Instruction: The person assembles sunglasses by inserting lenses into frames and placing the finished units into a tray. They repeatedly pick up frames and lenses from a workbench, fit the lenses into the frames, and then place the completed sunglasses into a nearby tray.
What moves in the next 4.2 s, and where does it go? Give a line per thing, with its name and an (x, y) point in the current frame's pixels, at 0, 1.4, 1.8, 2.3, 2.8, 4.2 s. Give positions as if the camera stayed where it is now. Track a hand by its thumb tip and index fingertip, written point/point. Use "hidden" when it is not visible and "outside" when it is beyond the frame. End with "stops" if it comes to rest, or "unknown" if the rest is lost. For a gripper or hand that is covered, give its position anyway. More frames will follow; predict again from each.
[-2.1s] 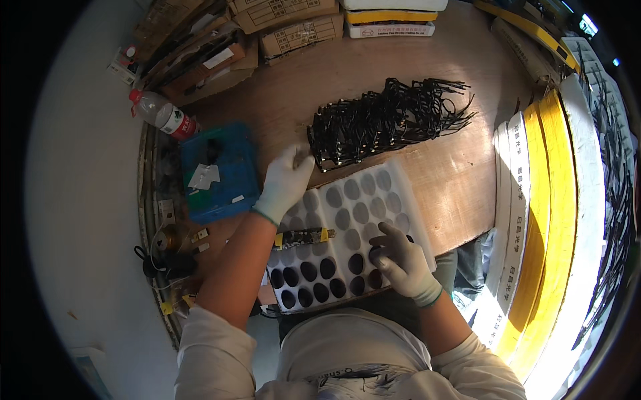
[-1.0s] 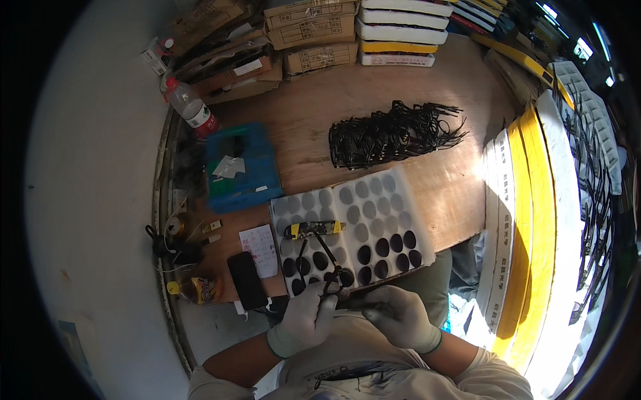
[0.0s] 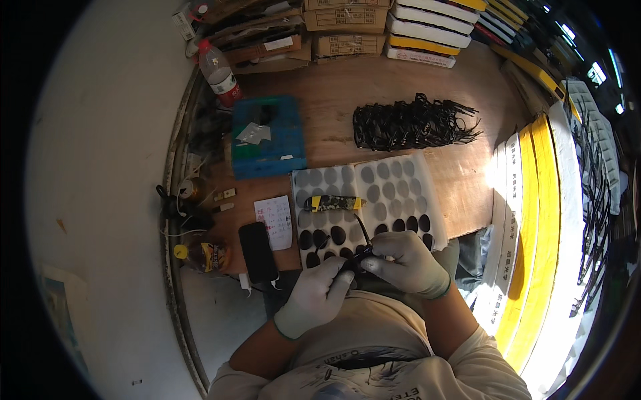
black sunglasses frame: (353, 265) (465, 236) (439, 253) (389, 284) (400, 282) (462, 207)
dark oval lens: (362, 260) (463, 252) (439, 267) hidden hidden hidden
dark oval lens: hidden (372, 258) (373, 261) (369, 282) (389, 282) hidden
left hand: (347, 274)/(351, 271) (380, 240)/(368, 225) (389, 264)/(387, 257) (380, 291)/(382, 282) (387, 290)/(391, 282) (343, 125)/(341, 126)
right hand: (366, 265)/(375, 262) (453, 268)/(466, 225) (426, 268)/(435, 236) (391, 293)/(386, 292) (400, 288)/(398, 279) (438, 224)/(437, 210)

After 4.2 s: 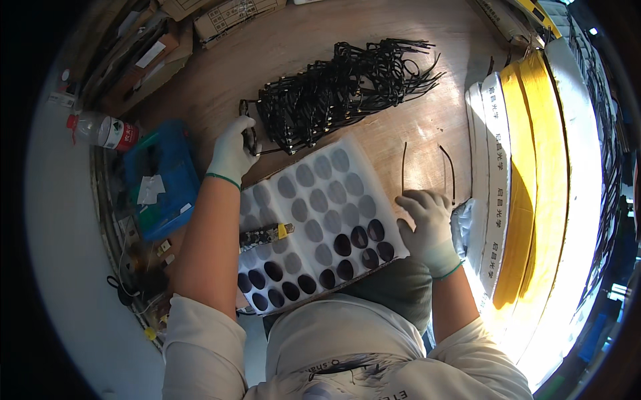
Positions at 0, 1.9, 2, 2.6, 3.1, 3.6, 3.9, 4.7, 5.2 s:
black sunglasses frame: (247, 128) (315, 343) (316, 343) (337, 337) (382, 292) (332, 323) (322, 336) (317, 345) (327, 324)
dark oval lens: (306, 284) (327, 340) (327, 340) (346, 332) (389, 310) (342, 337) hidden hidden hidden
dark oval lens: (327, 279) (327, 279) (327, 279) (327, 279) (326, 278) (299, 336) (300, 347) (307, 356) hidden
left hand: (248, 120)/(249, 120) (317, 357)/(313, 351) (319, 357)/(313, 351) (335, 347)/(329, 335) (328, 276)/(320, 263) (316, 329)/(310, 320) (313, 346)/(316, 341) (309, 360)/(313, 351) (322, 335)/(322, 326)
right hand: (397, 226)/(393, 209) (333, 357)/(338, 348) (332, 356)/(337, 346) (349, 337)/(353, 322) (392, 318)/(389, 284) (338, 345)/(330, 324) (333, 353)/(331, 348) (331, 360)/(334, 352) (346, 332)/(338, 321)

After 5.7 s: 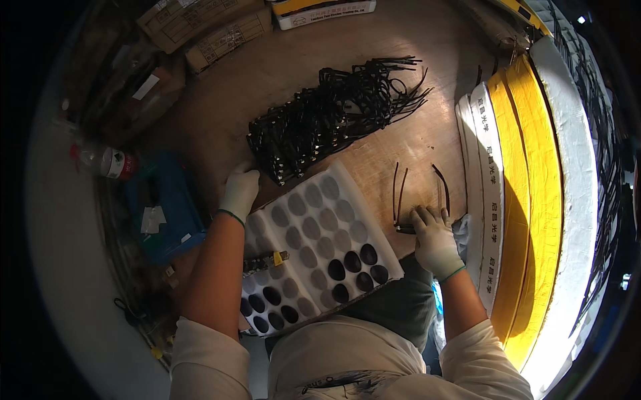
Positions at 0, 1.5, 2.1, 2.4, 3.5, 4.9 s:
black sunglasses frame: (254, 160) (251, 337) hidden hidden (333, 341) (318, 354)
dark oval lens: (289, 314) hidden hidden hidden (345, 338) (330, 356)
dark oval lens: (340, 293) (340, 293) hidden hidden hidden (294, 371)
left hand: (256, 169)/(259, 165) (264, 371)/(254, 353) (280, 357)/(271, 332) (284, 365)/(279, 341) (331, 359)/(323, 354) (310, 365)/(313, 353)
right hand: (421, 235)/(415, 209) (278, 312)/(271, 296) (295, 367)/(284, 348) (294, 358)/(279, 340) (346, 348)/(349, 331) (330, 362)/(326, 359)

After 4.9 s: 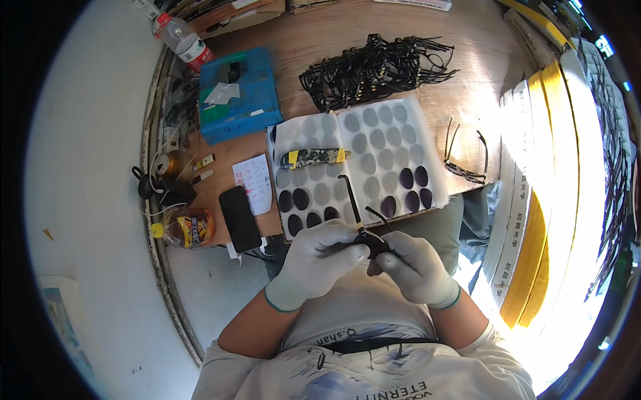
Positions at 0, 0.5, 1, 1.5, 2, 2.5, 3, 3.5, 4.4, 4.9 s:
black sunglasses frame: (464, 176) (464, 176) (464, 176) (464, 176) (464, 176) (473, 228) (412, 271) (387, 286) (379, 267) (508, 332)
black sunglasses frame: (466, 171) (466, 171) (466, 171) (466, 171) (466, 171) (477, 229) (417, 270) (392, 285) (383, 265) (511, 333)
black sunglasses frame: (371, 243) (372, 244) (371, 239) (375, 239) (454, 177) (469, 228) (416, 266) (393, 281) (382, 260) (508, 329)
dark oval lens: (351, 243) (364, 243) (359, 236) hidden hidden hidden hidden hidden hidden hidden
left hand: (361, 252)/(367, 238) (364, 255)/(365, 249) (358, 245)/(361, 241) (369, 246)/(363, 242) (365, 230)/(366, 220) (379, 232)/(375, 221) (416, 288)/(433, 263) (394, 294)/(418, 263) (396, 267)/(408, 247) (362, 229)/(392, 210)
right hand: (380, 257)/(372, 256) (383, 255)/(377, 247) (378, 256)/(380, 249) (386, 250)/(371, 231) (455, 189)/(456, 169) (467, 240)/(476, 216) (382, 300)/(379, 273) (373, 304)/(362, 271) (374, 293)/(367, 250) (496, 339)/(516, 308)

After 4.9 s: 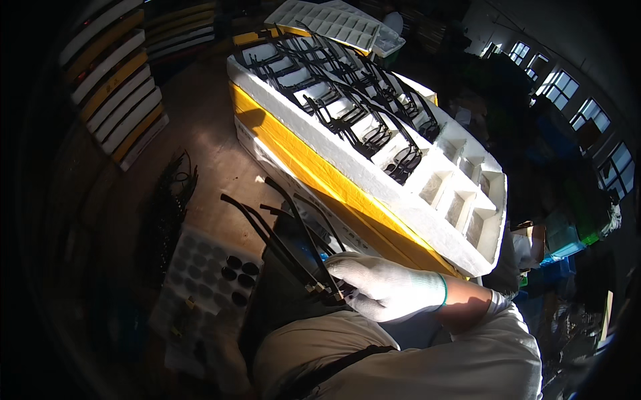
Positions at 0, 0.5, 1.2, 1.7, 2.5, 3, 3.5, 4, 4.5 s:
black sunglasses frame: (335, 291) (431, 200) (430, 196) (415, 209) (398, 174) hidden hidden hidden hidden
black sunglasses frame: (338, 288) (432, 198) (431, 194) (416, 207) (399, 172) hidden hidden hidden hidden
black sunglasses frame: (340, 285) (433, 196) (431, 193) (417, 206) (399, 170) hidden hidden hidden hidden
black sunglasses frame: hidden hidden hidden hidden hidden hidden hidden (143, 291) (167, 333)
dark oval lens: (218, 343) (218, 343) (218, 343) (218, 343) (218, 343) (218, 343) (205, 340) (182, 334) (201, 368)
left hand: (210, 342)/(219, 313) (277, 316)/(285, 303) (293, 302)/(298, 296) (302, 304)/(304, 300) (286, 319)/(288, 308) (253, 386)/(246, 377) (208, 365)/(198, 352) (140, 284)/(140, 284) (171, 332)/(164, 321)
right hand: (350, 295)/(315, 277) (442, 211)/(428, 191) (438, 202)/(418, 186) (434, 213)/(403, 197) (439, 246)/(428, 237) (241, 341)/(228, 334) (238, 349)/(229, 345) (210, 346)/(200, 341) (240, 365)/(226, 359)

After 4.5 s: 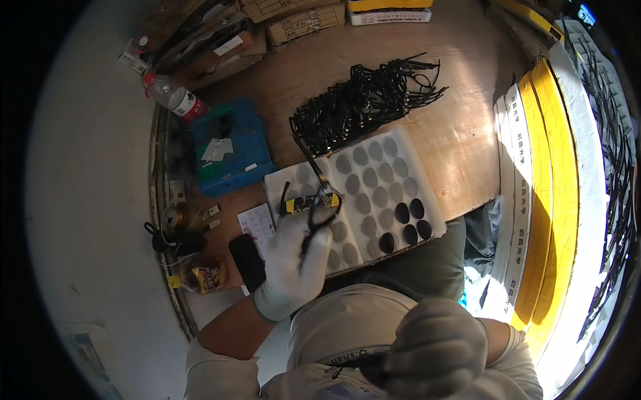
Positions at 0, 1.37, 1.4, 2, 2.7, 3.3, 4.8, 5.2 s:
black sunglasses frame: (314, 226) (381, 313) (381, 313) (383, 325) (449, 247) (391, 275) (335, 273) (352, 269)
dark oval lens: (373, 368) (388, 316) (389, 316) (394, 324) (463, 270) (398, 294) hidden hidden
dark oval lens: (387, 243) (387, 243) (387, 243) (387, 243) (389, 241) (350, 276) hidden hidden
left hand: (322, 230)/(326, 211) (371, 321)/(373, 315) (373, 323)/(373, 317) (382, 335)/(378, 328) (389, 247)/(383, 231) (367, 277)/(366, 268) (319, 274)/(328, 255) (347, 273)/(349, 266)
right hand: (402, 377)/(396, 363) (392, 325)/(393, 314) (393, 327)/(395, 315) (397, 333)/(411, 317) (466, 277)/(464, 273) (398, 296)/(401, 253) (347, 282)/(329, 259) (356, 281)/(353, 268)

